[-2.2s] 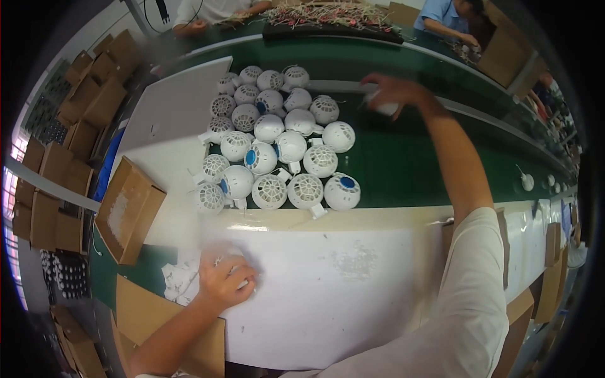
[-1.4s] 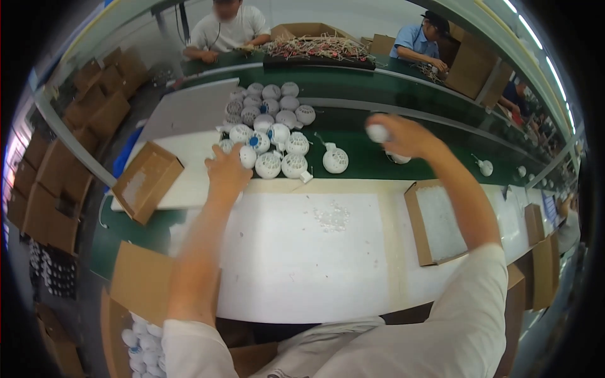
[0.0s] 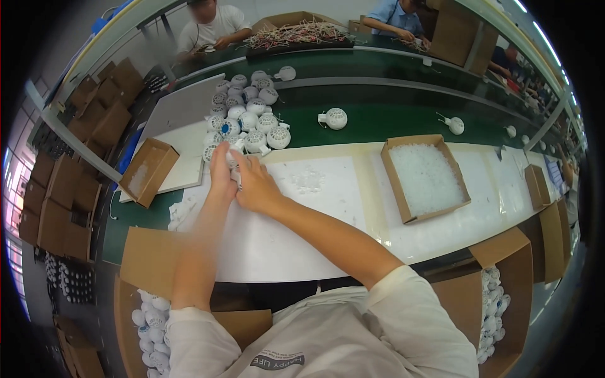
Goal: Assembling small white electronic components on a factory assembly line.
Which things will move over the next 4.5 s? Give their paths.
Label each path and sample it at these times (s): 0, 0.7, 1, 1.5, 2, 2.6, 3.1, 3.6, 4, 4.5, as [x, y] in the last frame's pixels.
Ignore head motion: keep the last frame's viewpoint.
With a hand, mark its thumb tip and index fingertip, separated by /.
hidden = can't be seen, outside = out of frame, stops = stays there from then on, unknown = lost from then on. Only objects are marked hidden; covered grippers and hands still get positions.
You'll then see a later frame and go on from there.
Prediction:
bunch of white round fan heads: [233, 168] [284, 215] [261, 237] [438, 259] hidden hidden hidden hidden hidden hidden
pair of white round fan heads: [274, 75] [274, 75] [274, 75] [274, 75] [274, 75] [305, 71] [282, 76] [322, 91] [399, 108] [526, 274]
bunch of white round fan heads: hidden hidden hidden hidden hidden [239, 82] [255, 79] [286, 82] [305, 88] [432, 144]
left hand: [222, 143]/[227, 142] [285, 208]/[289, 195] [267, 245]/[269, 234] [429, 256]/[441, 223] [250, 90]/[256, 76] [241, 87]/[239, 73] [260, 90]/[256, 74] [289, 94]/[294, 76] [311, 98]/[310, 79] [454, 129]/[439, 133]
right hand: [237, 192]/[228, 158] [318, 222]/[308, 205] [516, 270]/[526, 262] [418, 269]/[440, 242] [493, 205]/[499, 181] [311, 80]/[309, 61] [282, 84]/[277, 71] [332, 103]/[315, 88] [402, 129]/[392, 100] [517, 292]/[533, 275]

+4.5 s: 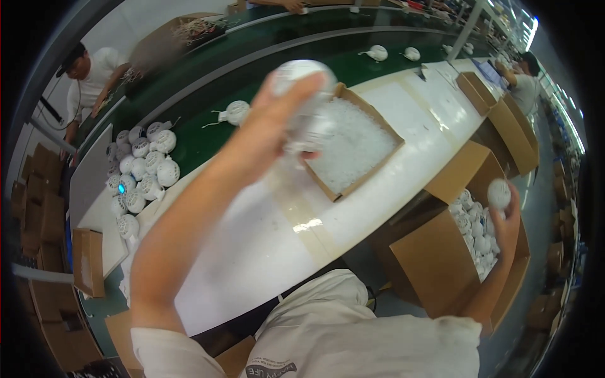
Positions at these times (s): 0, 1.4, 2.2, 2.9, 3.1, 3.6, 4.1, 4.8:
white round fan head with wire: hidden [256, 117] [237, 103] hidden hidden hidden hidden hidden
bunch of white round fan heads: hidden [166, 161] [163, 148] [286, 96] [487, 203] [487, 240] hidden hidden
left hand: [320, 73]/[313, 84] [177, 169]/[166, 153] [170, 161]/[168, 144] [303, 118]/[287, 76] [477, 237]/[502, 214] [450, 239]/[468, 238] [119, 142]/[113, 127] [134, 143]/[130, 140]
right hand: [495, 207]/[506, 183] [256, 125]/[238, 110] [253, 113]/[223, 94] [476, 200]/[481, 173] [492, 220]/[468, 179] [498, 246]/[505, 239] [335, 134]/[316, 124] [143, 102]/[148, 95]

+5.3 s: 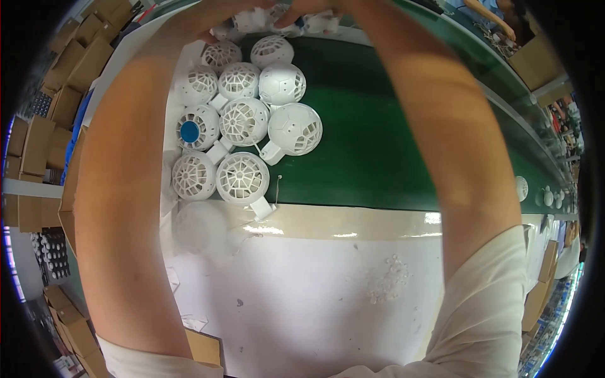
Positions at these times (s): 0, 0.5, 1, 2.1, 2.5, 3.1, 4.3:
bunch of white round fan heads: [241, 23] [174, 22] [106, 66] [515, 359] hidden hidden hidden
bunch of white round fan heads: [307, 19] [240, 27] [209, 22] hidden hidden hidden hidden
bunch of white round fan heads: hidden hidden hidden hidden outside [207, 214] [215, 273]
white round fan head with wire: [521, 188] [521, 188] [521, 188] [521, 188] [521, 188] [521, 188] [411, 174]
left hand: [273, 1]/[257, 7] outside unknown
right hand: [270, 22]/[276, 4] [256, 33]/[241, 14] [228, 22]/[215, 3] [465, 372]/[469, 373] [473, 377]/[478, 374] [413, 352]/[402, 359] [441, 256]/[450, 209]

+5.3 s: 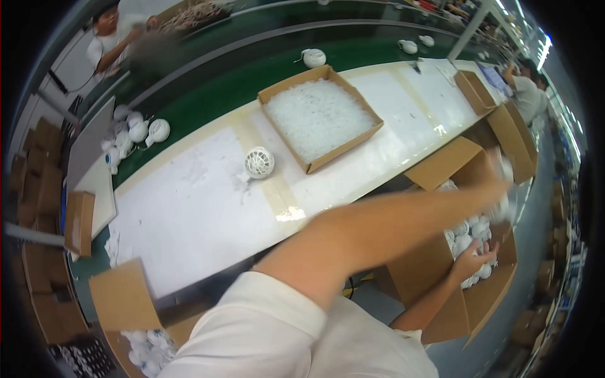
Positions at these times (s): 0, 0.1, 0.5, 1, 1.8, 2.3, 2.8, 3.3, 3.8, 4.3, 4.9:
bunch of white round fan heads: [501, 184] [486, 224] hidden hidden hidden hidden hidden hidden hidden hidden hidden
white round fan head with wire: [259, 163] [259, 163] [254, 176] [238, 185] hidden hidden hidden hidden hidden hidden hidden
bunch of white round fan heads: hidden hidden [144, 143] [144, 143] [149, 142] [132, 149] [142, 148] [143, 151] [132, 156] [98, 179] [174, 119]
pair of white round fan heads: hidden hidden hidden hidden [139, 118] [139, 118] [132, 124] [129, 132] [132, 125] [149, 134] [473, 151]
left hand: [509, 185]/[494, 152] [490, 243]/[491, 221] [267, 201]/[273, 192] [254, 219]/[250, 185] [158, 152]/[147, 135] [142, 156]/[137, 140] [150, 160]/[140, 144] [151, 163]/[144, 145] [142, 164]/[132, 148] [95, 167]/[106, 166] [162, 88]/[202, 99]
right hand: [480, 239]/[497, 240] [482, 226]/[499, 227] [465, 222]/[476, 215] [263, 199]/[269, 165] [439, 158]/[445, 144] [152, 125]/[146, 109] [135, 137]/[128, 119] [137, 141]/[125, 128] [138, 137]/[127, 124] [138, 135]/[130, 123] [468, 135]/[476, 109]

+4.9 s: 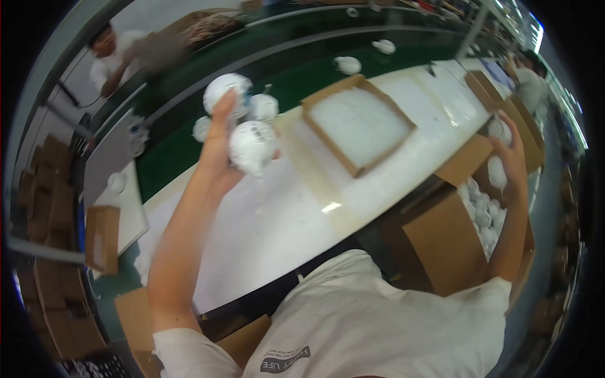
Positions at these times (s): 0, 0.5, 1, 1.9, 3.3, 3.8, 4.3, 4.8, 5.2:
bunch of white round fan heads: [242, 123] [512, 219] hidden hidden hidden hidden hidden hidden hidden
pair of white round fan heads: [138, 137] [138, 137] [138, 137] [152, 129] [190, 105] hidden hidden hidden hidden
bunch of white round fan heads: hidden hidden hidden [159, 156] [173, 141] [147, 119] [402, 161] [510, 235] hidden
left hand: [229, 89]/[265, 104] [517, 235]/[505, 211] [194, 107]/[195, 89] [185, 145]/[177, 134] [181, 148]/[173, 132] [159, 106]/[147, 97] [403, 118]/[395, 107] [509, 245]/[509, 225] [311, 106]/[318, 88]
right hand: [494, 137]/[499, 114] [513, 272]/[521, 270] [491, 187]/[495, 174] [140, 133]/[145, 113] [242, 94]/[220, 91] [498, 219]/[504, 212] [395, 193]/[418, 147] [502, 242]/[515, 233] [504, 224]/[514, 214]

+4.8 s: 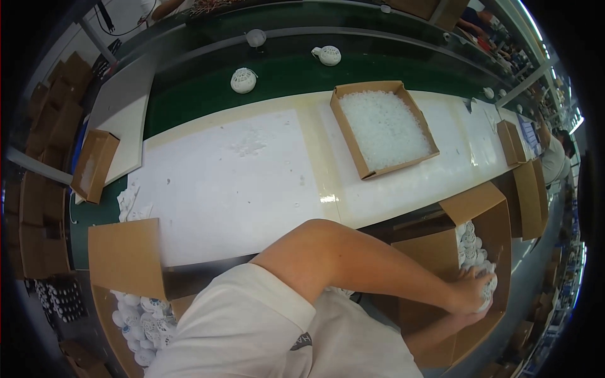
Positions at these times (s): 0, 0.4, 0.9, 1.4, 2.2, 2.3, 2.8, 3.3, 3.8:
white round fan head with wire: [256, 38] [256, 38] [256, 38] [227, 36] [232, 128] [232, 132] [235, 144] [244, 152] [258, 163]
left hand: [480, 298]/[486, 279] [331, 92]/[345, 77] [215, 72]/[208, 55] [211, 71]/[206, 58] [241, 130]/[241, 111] [222, 126]/[239, 108] [214, 132]/[232, 117] [233, 139]/[242, 121] [256, 149]/[256, 125]
right hand: [474, 292]/[489, 288] [482, 275]/[495, 269] [297, 133]/[294, 120] [291, 130]/[285, 120] [276, 125]/[280, 101] [276, 125]/[279, 104] [267, 139]/[265, 121] [267, 136]/[268, 120] [276, 128]/[284, 110]

